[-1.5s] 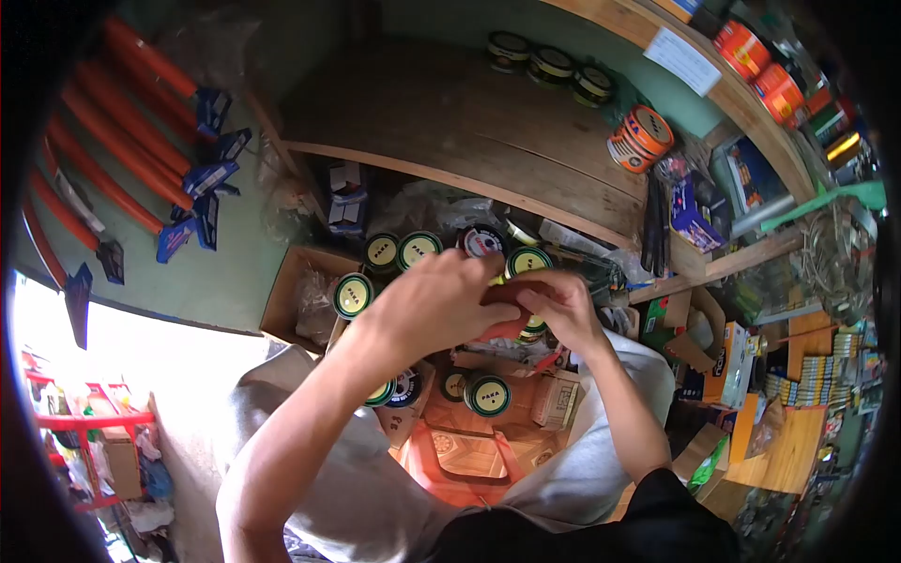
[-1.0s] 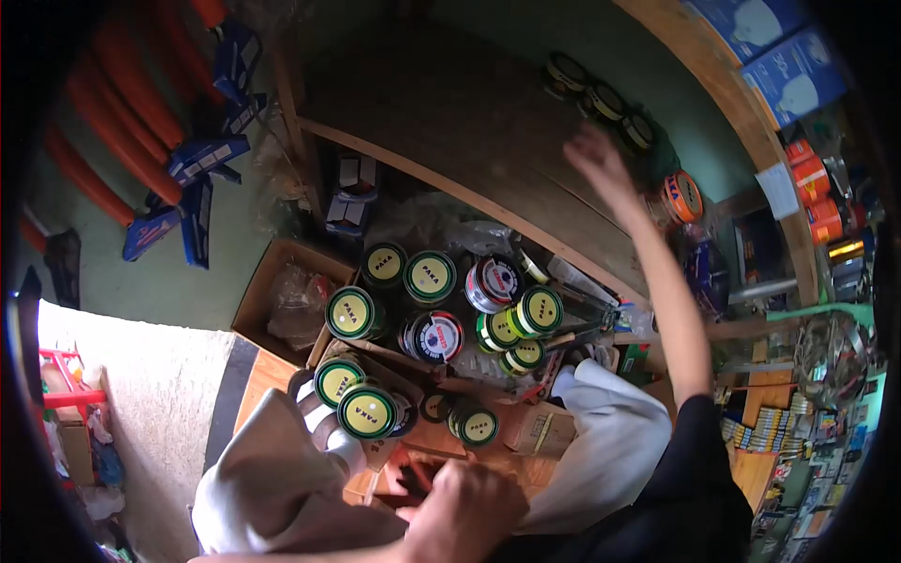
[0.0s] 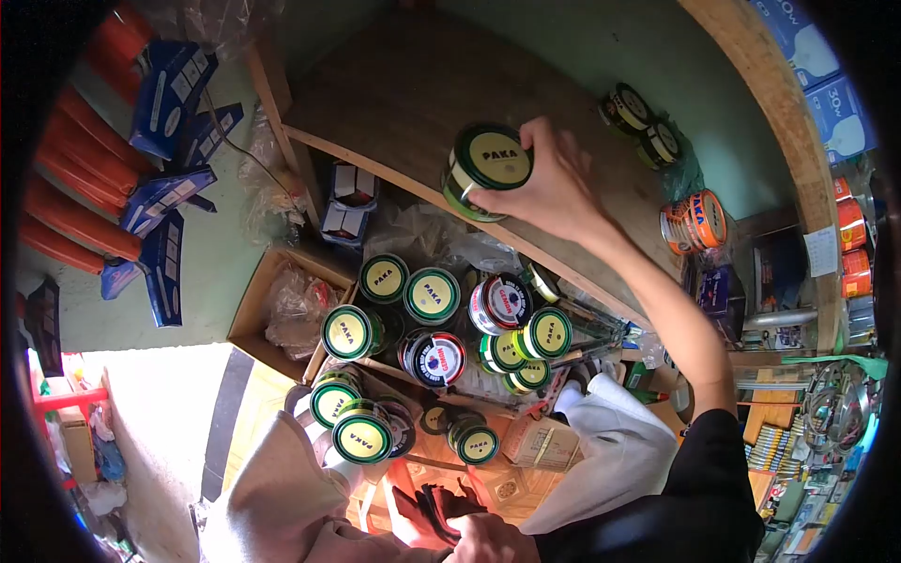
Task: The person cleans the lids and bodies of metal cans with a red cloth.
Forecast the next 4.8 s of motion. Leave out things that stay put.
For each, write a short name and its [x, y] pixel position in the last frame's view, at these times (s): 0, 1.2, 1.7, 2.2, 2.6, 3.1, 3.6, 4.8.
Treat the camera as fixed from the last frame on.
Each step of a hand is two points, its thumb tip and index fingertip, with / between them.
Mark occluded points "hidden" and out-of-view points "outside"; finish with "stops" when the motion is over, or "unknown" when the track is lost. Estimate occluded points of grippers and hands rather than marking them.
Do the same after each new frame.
red cloth: [439, 511] [424, 495] [442, 495] [432, 492] [436, 482] [424, 510] hidden [571, 399]
green PAKA can: [625, 110] [618, 124] [561, 204] stops
green PAKA can: [657, 145] [657, 145] [657, 145] [657, 145] [656, 146] [637, 229] [618, 246] [614, 244]
left hand: [470, 517]/[461, 503] [446, 511]/[440, 499] [502, 530]/[491, 530] [471, 522]/[462, 515] [475, 515]/[464, 508] [494, 536]/[490, 530] [498, 506]/[502, 499] [647, 282]/[650, 222]
right hand: [479, 201]/[522, 144] [610, 139]/[649, 119] [555, 234]/[596, 192] [657, 133]/[682, 134] [646, 142]/[684, 131] [630, 242]/[672, 218] [607, 257]/[655, 236] [587, 394]/[575, 386]

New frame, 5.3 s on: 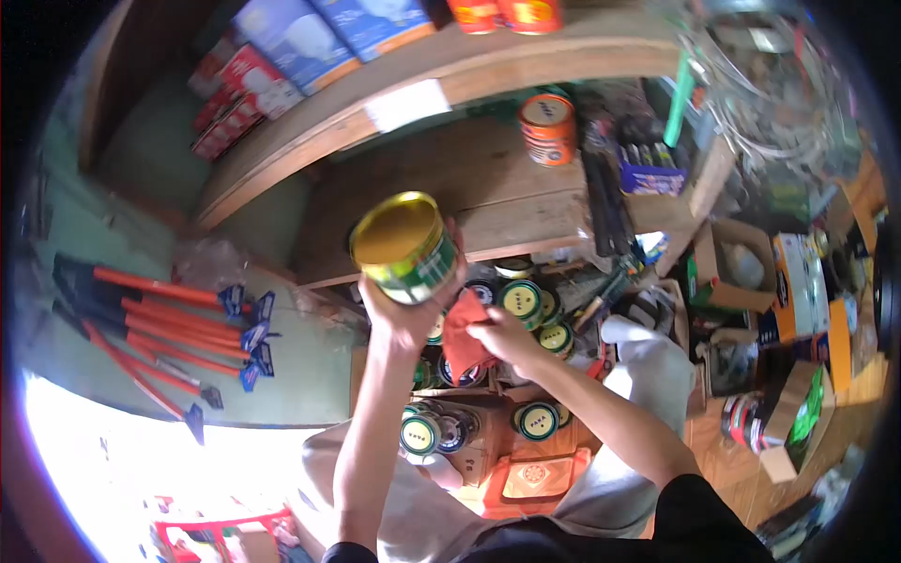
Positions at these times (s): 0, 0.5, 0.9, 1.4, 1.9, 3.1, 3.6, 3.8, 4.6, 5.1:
red cloth: [463, 335] [455, 307] [385, 364] [422, 344] [419, 380] [441, 344] [446, 339] [416, 380] [439, 353] [437, 355]
green PAKA can: [405, 249] [313, 398] [312, 390] [380, 364] [391, 360] [419, 368] [422, 370] [415, 365] [425, 365] [415, 364]
left hand: [375, 240]/[423, 216] [342, 361]/[367, 325] [324, 365]/[357, 329] [359, 358]/[383, 330] [367, 349]/[402, 336] [382, 354]/[408, 332] [397, 363]/[413, 342] [379, 355]/[413, 345] [382, 349]/[422, 334] [373, 351]/[414, 333]
right hand: [471, 327]/[469, 327] [443, 277]/[449, 253] [398, 369]/[384, 343] [427, 366]/[411, 334] [440, 399]/[416, 383] [440, 352]/[444, 335] [449, 351]/[450, 338] [424, 397]/[425, 379] [454, 365]/[450, 352] [455, 368]/[450, 355]

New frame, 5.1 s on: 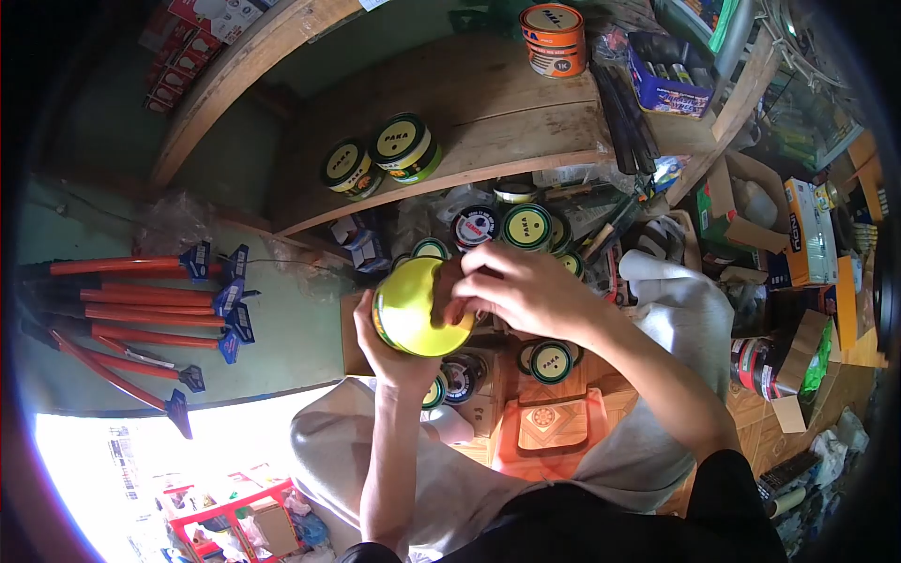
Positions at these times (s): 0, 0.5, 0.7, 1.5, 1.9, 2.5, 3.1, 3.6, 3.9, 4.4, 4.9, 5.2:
red cloth: [448, 293] [492, 275] [488, 285] [435, 300] [445, 282] [442, 296] [415, 322] [445, 318] [460, 258] [443, 311] [453, 303] [485, 294]
green PAKA can: [421, 307] [434, 317] [437, 309] [428, 329] [415, 305] [406, 304] [408, 314] [403, 294] [454, 318] [409, 302] [408, 298] [433, 291]
left hand: [363, 296]/[413, 268] [362, 294]/[414, 256] [364, 295]/[414, 260] [403, 317]/[392, 270] [426, 303]/[377, 263] [433, 315]/[365, 252] [361, 295]/[407, 272] [357, 292]/[365, 263] [412, 328]/[414, 259] [380, 294]/[393, 275] [380, 301]/[386, 270] [397, 289]/[388, 265]
right hand: [472, 309]/[464, 292] [499, 234]/[471, 232] [490, 242]/[463, 244] [445, 320]/[434, 290] [456, 308]/[452, 283] [447, 307]/[430, 263] [434, 333]/[409, 281] [449, 279]/[432, 248] [484, 244]/[449, 260] [447, 293]/[431, 255] [458, 265]/[439, 245] [467, 237]/[444, 236]

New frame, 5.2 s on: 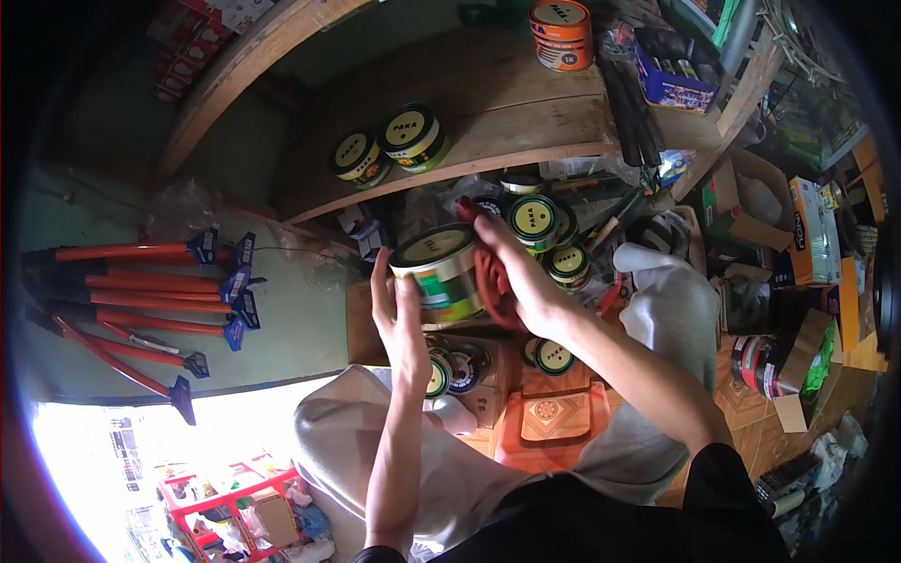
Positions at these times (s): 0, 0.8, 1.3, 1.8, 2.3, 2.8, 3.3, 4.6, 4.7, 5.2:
red cloth: [491, 279] [493, 265] [493, 225] [474, 303] [478, 291] [466, 233] [465, 266] [433, 310] [448, 268] [441, 308]
green PAKA can: [441, 276] [445, 292] [475, 282] [440, 276] [431, 288] [445, 287] [426, 274] [417, 281] [434, 287] [437, 273]
left hand: [405, 273]/[395, 251] [418, 295]/[417, 245] [459, 282]/[409, 225] [424, 272]/[421, 240] [366, 261]/[406, 237] [419, 273]/[431, 242] [413, 292]/[381, 246] [364, 278]/[409, 249] [381, 278]/[418, 247] [388, 268]/[428, 254]
right hand: [474, 222]/[452, 222] [496, 238]/[468, 228] [518, 208]/[464, 223] [488, 265]/[487, 225] [497, 248]/[483, 215] [476, 248]/[475, 197] [468, 234]/[444, 210] [448, 311]/[434, 288] [456, 271]/[448, 241] [452, 344]/[443, 322]

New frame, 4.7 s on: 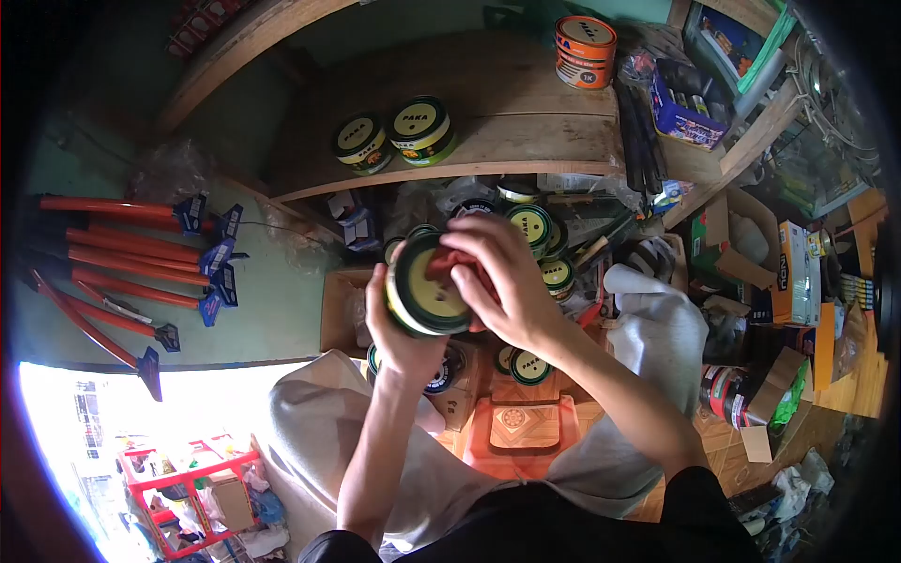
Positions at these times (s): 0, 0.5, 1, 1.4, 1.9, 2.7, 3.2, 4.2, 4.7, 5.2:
red cloth: [450, 267] [437, 307] [490, 279] [455, 333] [468, 324] [506, 290] [535, 274] [495, 318] [498, 327] [493, 317]
green PAKA can: [429, 284] [435, 271] [460, 296] [436, 280] [446, 293] [453, 299] [446, 300] [453, 310] [451, 304] [453, 326]
left hand: [376, 269]/[418, 242] [385, 259]/[428, 250] [415, 269]/[439, 243] [392, 270]/[429, 258] [417, 276]/[447, 260] [391, 274]/[472, 269] [382, 282]/[440, 260] [412, 284]/[456, 262] [411, 281]/[453, 267] [424, 294]/[475, 279]
right hand: [458, 272]/[454, 240] [444, 345]/[439, 322] [481, 229]/[490, 227] [437, 318]/[449, 303] [446, 301]/[462, 290] [520, 259]/[515, 264] [561, 199]/[548, 237] [496, 254]/[488, 299] [492, 258]/[499, 300] [495, 239]/[500, 287]

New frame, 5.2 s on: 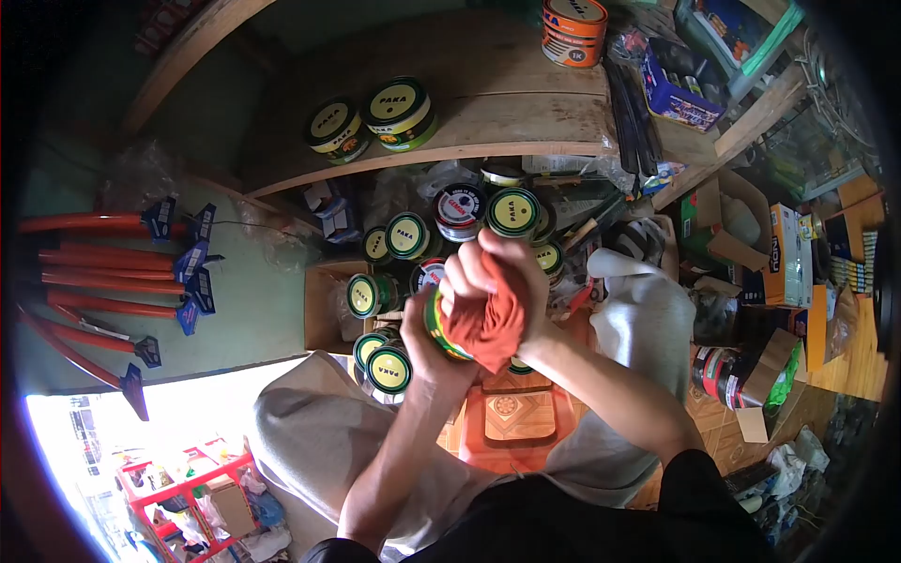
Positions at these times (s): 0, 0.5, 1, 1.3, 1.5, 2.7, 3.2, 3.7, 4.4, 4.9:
red cloth: [489, 317] [480, 285] [494, 267] [486, 340] [492, 264] [562, 251] [616, 203] [630, 193] [623, 193] [612, 192]
green PAKA can: [443, 324] [480, 329] [480, 319] [439, 299] [471, 316] [427, 351] [399, 285] [452, 315] [446, 264] [459, 258]
left hand: [410, 291]/[464, 272] [419, 283]/[473, 265] [425, 293]/[465, 270] [386, 285]/[430, 262] [432, 293]/[457, 275] [396, 309]/[435, 247] [343, 288]/[387, 261] [468, 332]/[436, 278] [464, 283]/[446, 232] [477, 279]/[452, 237]
right hand: [487, 230]/[495, 282] [487, 212]/[487, 262] [479, 213]/[484, 254] [453, 314]/[481, 328] [476, 217]/[484, 248] [594, 186]/[572, 212] [642, 156]/[630, 181] [670, 150]/[654, 151] [671, 145]/[648, 147] [659, 137]/[634, 138]

